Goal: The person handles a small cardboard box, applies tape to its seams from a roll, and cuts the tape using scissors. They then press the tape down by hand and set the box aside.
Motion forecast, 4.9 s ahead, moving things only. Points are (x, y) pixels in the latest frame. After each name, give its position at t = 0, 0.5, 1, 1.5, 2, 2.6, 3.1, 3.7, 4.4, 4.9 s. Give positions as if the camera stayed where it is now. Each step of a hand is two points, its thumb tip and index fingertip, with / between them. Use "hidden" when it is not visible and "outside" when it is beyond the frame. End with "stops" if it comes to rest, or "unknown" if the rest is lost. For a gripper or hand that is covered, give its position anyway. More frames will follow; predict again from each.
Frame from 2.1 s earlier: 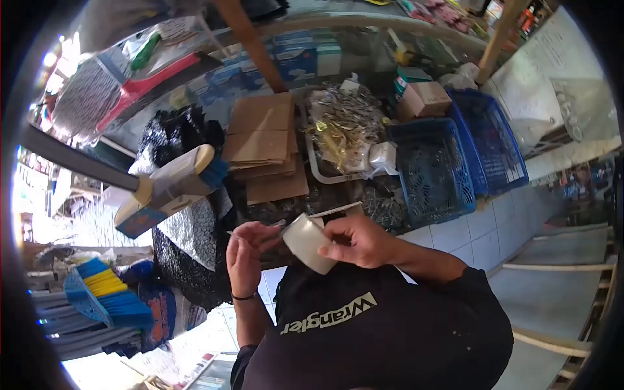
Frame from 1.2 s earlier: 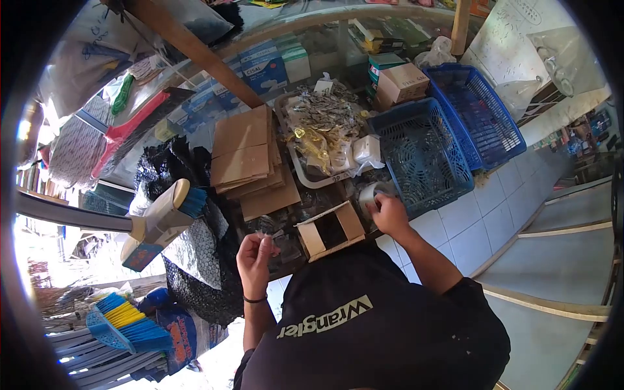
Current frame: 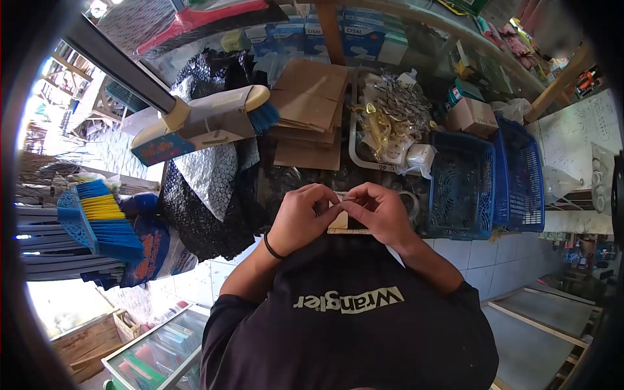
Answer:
short piece of clear tape: (340, 197) (342, 202) (342, 198) (345, 198) (342, 190) (339, 190) (346, 190) (364, 208) (399, 244) hidden
left hand: (341, 208)/(333, 202) (342, 209)/(338, 196) (329, 201)/(334, 195) (341, 206)/(344, 201) (333, 195)/(338, 197) (331, 191)/(332, 191) (338, 199)/(343, 186) (356, 205)/(360, 207) (397, 244)/(396, 238) (374, 238)/(376, 227)
right hand: (344, 206)/(344, 198) (350, 199)/(349, 198) (352, 195)/(350, 193) (353, 189)/(351, 190) (353, 188)/(348, 189) (344, 193)/(347, 188) (347, 192)/(352, 189) (367, 220)/(371, 212) (406, 248)/(402, 242) (393, 250)/(389, 248)

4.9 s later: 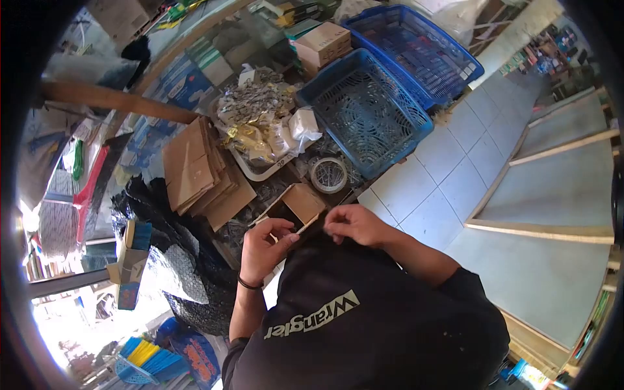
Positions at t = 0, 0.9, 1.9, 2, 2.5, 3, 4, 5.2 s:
roll of clear packing tape: (329, 175) (329, 175) (320, 172) (315, 173) (243, 206) (239, 208) (244, 221) (244, 234)
left hand: (296, 236)/(291, 226) (231, 243)/(237, 245) (258, 225)/(250, 217) (256, 224)/(249, 215) (231, 223)/(214, 201) (225, 226)/(220, 220) (232, 229)/(228, 222) (230, 228)/(228, 224)
right hand: (328, 228)/(326, 228) (372, 184)/(373, 176) (319, 186)/(324, 183) (319, 189)/(325, 186) (267, 232)/(265, 220) (261, 233)/(260, 222) (262, 240)/(263, 227) (234, 241)/(248, 233)

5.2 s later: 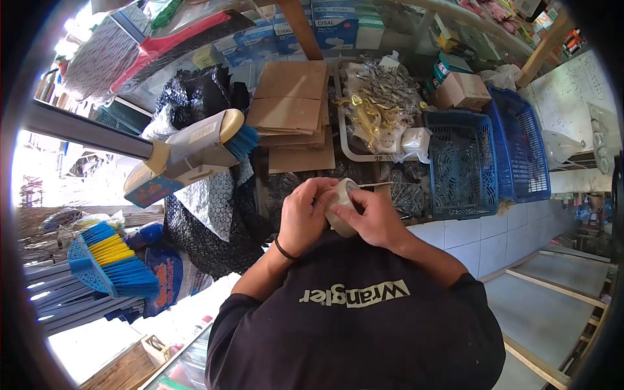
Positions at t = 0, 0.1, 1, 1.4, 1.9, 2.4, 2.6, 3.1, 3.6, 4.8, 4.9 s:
roll of clear packing tape: (342, 207) (334, 210) (291, 261) (286, 271) (283, 275) (286, 272) (285, 269) (292, 254) (313, 248) (313, 256) (313, 256)
black-handled scissors: hidden hidden (279, 203) (279, 203) (266, 204) (266, 201) (251, 212) (280, 270) (330, 272) (260, 266) (255, 268)
left hand: (332, 193)/(331, 187) (317, 188)/(318, 184) (259, 242)/(260, 239) (256, 251)/(257, 248) (259, 248)/(261, 246) (261, 242)/(263, 241) (262, 240)/(263, 237) (273, 219)/(274, 216) (301, 207)/(300, 204) (303, 217)/(301, 214) (303, 218)/(300, 214)
right hand: (333, 209)/(342, 207) (324, 212)/(329, 211) (304, 201)/(311, 204) (321, 195)/(315, 192) (312, 195)/(308, 191) (314, 192)/(311, 187) (300, 199)/(290, 186) (382, 255)/(361, 244) (413, 252)/(379, 246) (386, 223)/(357, 201) (382, 224)/(356, 204)

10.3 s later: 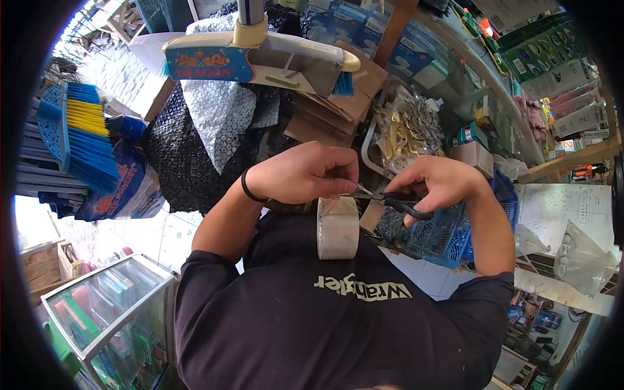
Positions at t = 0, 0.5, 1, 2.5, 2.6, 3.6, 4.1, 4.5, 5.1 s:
roll of clear packing tape: (338, 229) (337, 230) (338, 229) (337, 226) (338, 226) (326, 225) (300, 234) (294, 233) (299, 219)
black-handled scissors: (387, 199) (386, 199) (379, 199) (376, 194) (376, 194) (376, 176) (323, 170) (295, 167) (293, 164)
short piece of clear tape: hidden hidden hidden hidden hidden (317, 188) (282, 201) (273, 202) (284, 193)
left hand: (352, 189)/(346, 187) (353, 189)/(347, 185) (353, 187)/(347, 185) (353, 182)/(350, 183) (356, 182)/(353, 185) (324, 155)/(329, 173) (267, 173)/(284, 186) (257, 175)/(277, 186) (268, 160)/(286, 176)
right hand: (410, 225)/(388, 196) (410, 228)/(386, 195) (403, 225)/(382, 195) (400, 209)/(376, 191) (400, 209)/(376, 192) (396, 198)/(382, 186) (320, 168)/(313, 166) (300, 168)/(305, 162) (313, 236)/(316, 227)

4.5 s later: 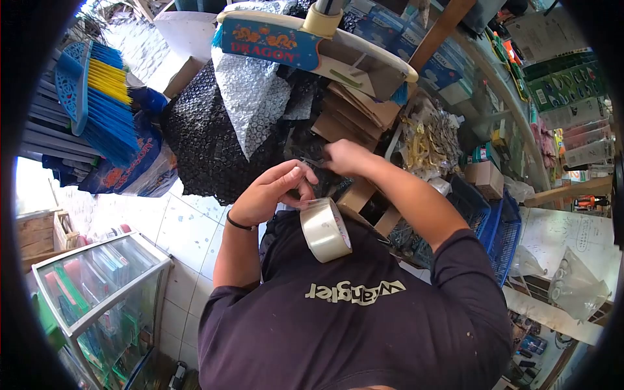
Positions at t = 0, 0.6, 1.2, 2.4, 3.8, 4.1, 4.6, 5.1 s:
roll of clear packing tape: (326, 230) (332, 216) (329, 210) (324, 161) hidden hidden hidden hidden
short piece of clear tape: (307, 196) (319, 189) (313, 181) (266, 170) (407, 196) (409, 212) (408, 219) (404, 209)
left hand: (296, 167)/(312, 181) (307, 154)/(322, 172) (296, 151)/(315, 167) (267, 165)/(240, 139) (394, 201)/(394, 187) (406, 212)/(405, 201) (408, 208)/(400, 207) (404, 183)/(402, 190)
right hand: (325, 166)/(330, 160) (344, 235)/(346, 226) (341, 225)/(344, 218) (323, 181)/(322, 170) (411, 213)/(410, 210) (407, 223)/(408, 219) (408, 234)/(414, 225) (412, 217)/(412, 203)

